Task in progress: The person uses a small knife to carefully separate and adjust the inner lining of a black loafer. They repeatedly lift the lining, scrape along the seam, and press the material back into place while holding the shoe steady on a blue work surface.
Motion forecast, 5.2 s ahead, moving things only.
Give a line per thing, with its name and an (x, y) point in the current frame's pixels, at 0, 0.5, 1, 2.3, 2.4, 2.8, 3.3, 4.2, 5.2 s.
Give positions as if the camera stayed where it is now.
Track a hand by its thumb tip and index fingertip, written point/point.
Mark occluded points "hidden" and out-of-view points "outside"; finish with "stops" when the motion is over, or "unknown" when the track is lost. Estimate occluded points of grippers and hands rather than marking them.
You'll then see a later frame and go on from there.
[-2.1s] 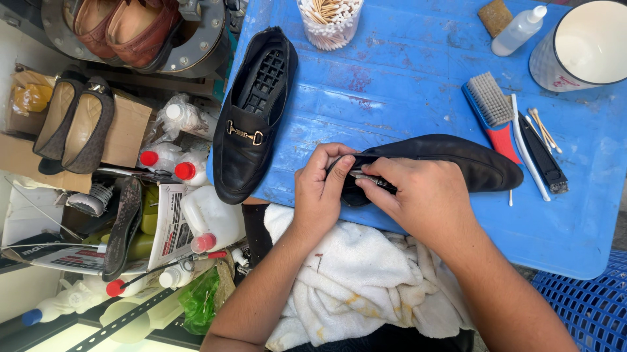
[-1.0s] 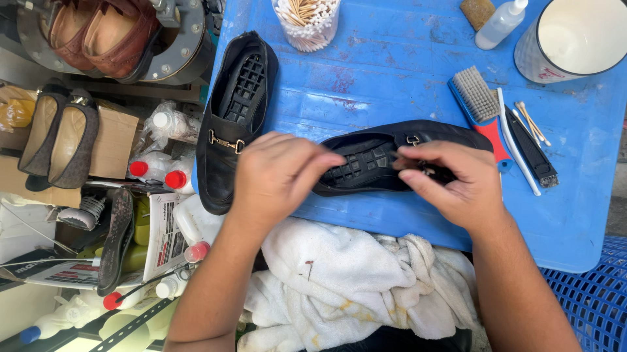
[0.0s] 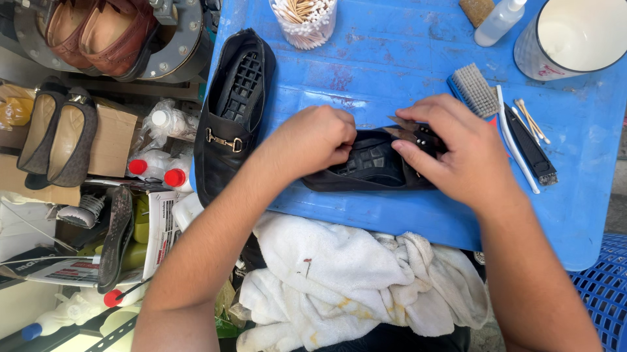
black loafer with gold buckle: (390, 161) (389, 182) (383, 171) (366, 130) (368, 129) (370, 130) (371, 133) (368, 138) (368, 139)
small black thread snips: (416, 134) (415, 147) hidden hidden hidden hidden hidden hidden hidden
left hand: (345, 153)/(345, 147) (331, 194)/(328, 130) (353, 105)/(333, 86) (361, 111)/(373, 83) (364, 117)/(379, 91) stops
right hand: (398, 146)/(406, 115) (399, 160)/(398, 136) (407, 154)/(401, 143) (405, 137)/(399, 118) (405, 136)/(399, 121) (403, 139)/(396, 125) (410, 136)/(405, 123) (397, 140)/(390, 126) (387, 143)/(388, 128)

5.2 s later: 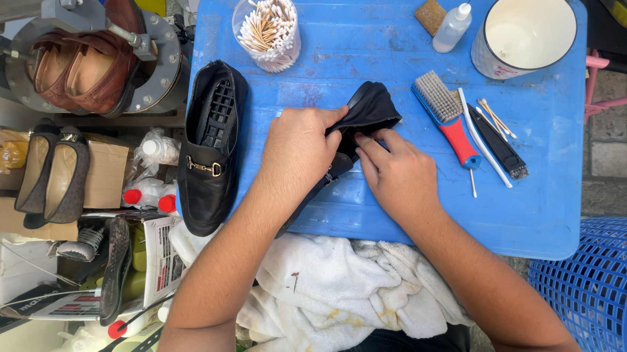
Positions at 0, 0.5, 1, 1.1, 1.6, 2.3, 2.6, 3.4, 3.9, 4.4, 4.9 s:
black loafer with gold buckle: (341, 152) (342, 149) (342, 150) (342, 151) (342, 151) (328, 184) (321, 186) (339, 183) (343, 191) (331, 173) (345, 164)
small black thread snips: hidden hidden hidden hidden hidden (434, 157) (420, 158) (406, 93) (410, 92) (415, 95) (413, 90)
left hand: (335, 132)/(345, 108) (335, 132)/(347, 108) (336, 131)/(348, 107) (335, 132)/(347, 108) (335, 132)/(348, 107) (324, 150)/(329, 134) (341, 136)/(344, 112) (345, 109)/(351, 96) (346, 113)/(351, 107) (331, 90)/(334, 82) (331, 83)/(338, 70)
right hand: (360, 153)/(359, 139) (354, 156)/(356, 142) (357, 152)/(361, 139) (357, 153)/(360, 140) (359, 151)/(362, 140) (393, 158)/(422, 156) (375, 161)/(408, 157) (372, 102)/(398, 102) (374, 111)/(398, 107) (377, 102)/(401, 103) (387, 99)/(399, 102)

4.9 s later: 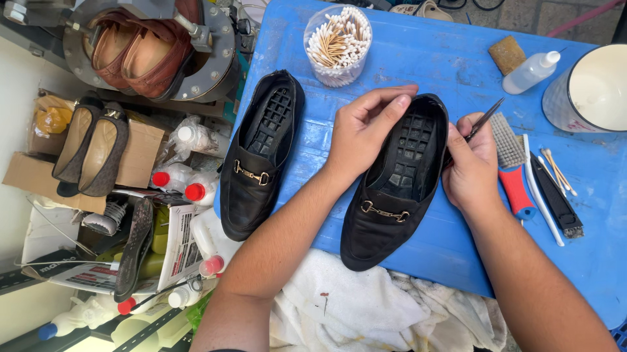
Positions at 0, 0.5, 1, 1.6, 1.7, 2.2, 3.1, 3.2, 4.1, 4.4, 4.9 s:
black loafer with gold buckle: (396, 183) (409, 180) (423, 174) (427, 180) (424, 178) (417, 165) (391, 198) (388, 198) (368, 164) (384, 156) (367, 162)
small black thread snips: (480, 123) (496, 123) (501, 119) (510, 124) (526, 120) (477, 132) (509, 125) (506, 126) (501, 135) (523, 129) (493, 130)
left hand: (405, 102)/(413, 90) (399, 99)/(419, 89) (411, 111)/(430, 87) (412, 119)/(441, 117) (408, 108)/(447, 131) (403, 96)/(431, 95) (408, 94)/(450, 121) (409, 96)/(451, 123) (355, 111)/(399, 134) (336, 113)/(382, 132) (265, 190)/(212, 154)
right hand: (451, 127)/(463, 132) (465, 125)/(477, 129) (467, 129)/(477, 127) (469, 129)/(482, 130) (485, 121)/(500, 125) (418, 159)/(463, 138) (449, 136)/(494, 127) (444, 140)/(491, 129) (463, 146)/(488, 136) (474, 128)/(507, 135) (455, 122)/(482, 133)

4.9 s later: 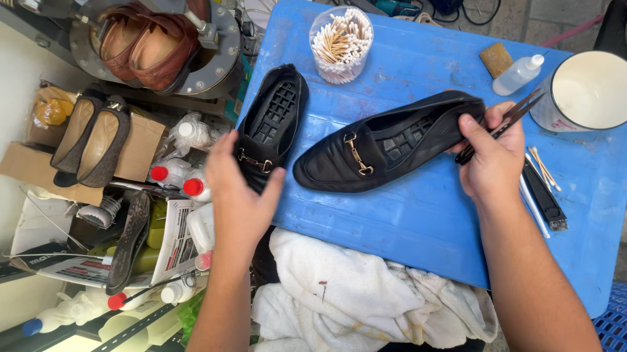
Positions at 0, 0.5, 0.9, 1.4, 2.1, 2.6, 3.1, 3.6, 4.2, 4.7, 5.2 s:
black loafer with gold buckle: (387, 143) (344, 159) (309, 171) (300, 154) (303, 129) stops
black loafer with gold buckle: (268, 132) (246, 126) (414, 190) (402, 158) (408, 178) (393, 184) (388, 182) (386, 180) (374, 185) stops
small black thread snips: (502, 125) (466, 133) (542, 103) (510, 119) (485, 122) (478, 125) (476, 124) (478, 124) (467, 136) (462, 140) (483, 128)
left hand: (277, 173)/(228, 132) (259, 180)/(192, 122) (385, 243)/(366, 162) (368, 196)/(379, 133) (410, 205)/(402, 177) (418, 164)/(423, 155) (417, 159)/(418, 151) (419, 160)/(420, 150) (410, 174)/(411, 161) (408, 175)/(406, 165) (409, 146)/(408, 147)
right hand: (465, 117)/(491, 128) (429, 144)/(451, 137) (518, 109)/(508, 119) (467, 128)/(499, 126) (457, 145)/(486, 140) (448, 138)/(477, 140) (445, 139)/(468, 137) (447, 141)/(469, 140) (444, 160)/(457, 153) (443, 162)/(463, 157) (463, 137)/(483, 133)

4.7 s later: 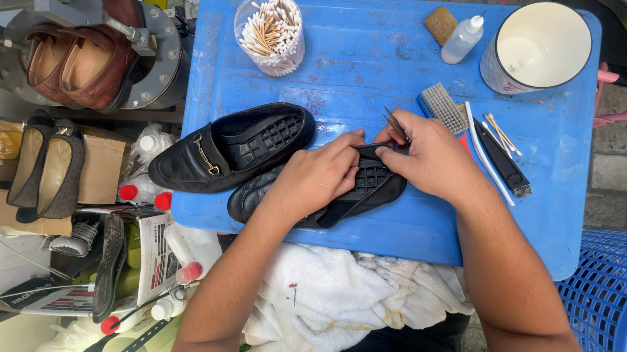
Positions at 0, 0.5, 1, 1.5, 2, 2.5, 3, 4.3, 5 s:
small black thread snips: (396, 127) (413, 111) (383, 137) (374, 129) (371, 132) (373, 130) (373, 130) (393, 124) (392, 134)
left hand: (352, 172)/(347, 163) (341, 145)/(342, 146) (348, 169)/(362, 157) (359, 156)/(360, 152) (358, 158)/(352, 153) (354, 158)/(349, 151) (359, 158)/(355, 153) (365, 167)/(363, 161) (367, 162)/(362, 155)
right hand: (382, 153)/(401, 145) (396, 125)/(415, 116) (371, 150)/(376, 140) (370, 140)/(384, 136) (368, 144)/(377, 136) (361, 143)/(377, 140) (364, 142)/(379, 137) (371, 143)/(385, 138) (372, 153)/(382, 145)

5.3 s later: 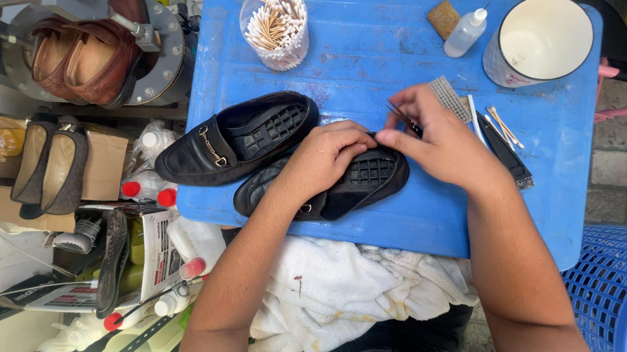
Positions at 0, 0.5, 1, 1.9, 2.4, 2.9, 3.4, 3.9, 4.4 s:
small black thread snips: (406, 119) (381, 158) (382, 162) hidden hidden hidden hidden hidden hidden
left hand: (367, 150)/(370, 145) (368, 157)/(372, 144) (369, 156)/(372, 149) (369, 154)/(375, 150) (368, 153)/(373, 150) (359, 158)/(372, 151) (358, 175)/(372, 152) stops
right hand: (383, 135)/(395, 106) (386, 174)/(374, 154) (394, 167)/(389, 165) (400, 168)/(389, 161) (390, 162)/(380, 159) (393, 157)/(380, 156) (382, 160)/(370, 156) (396, 157)/(377, 157) (392, 164)/(379, 160)

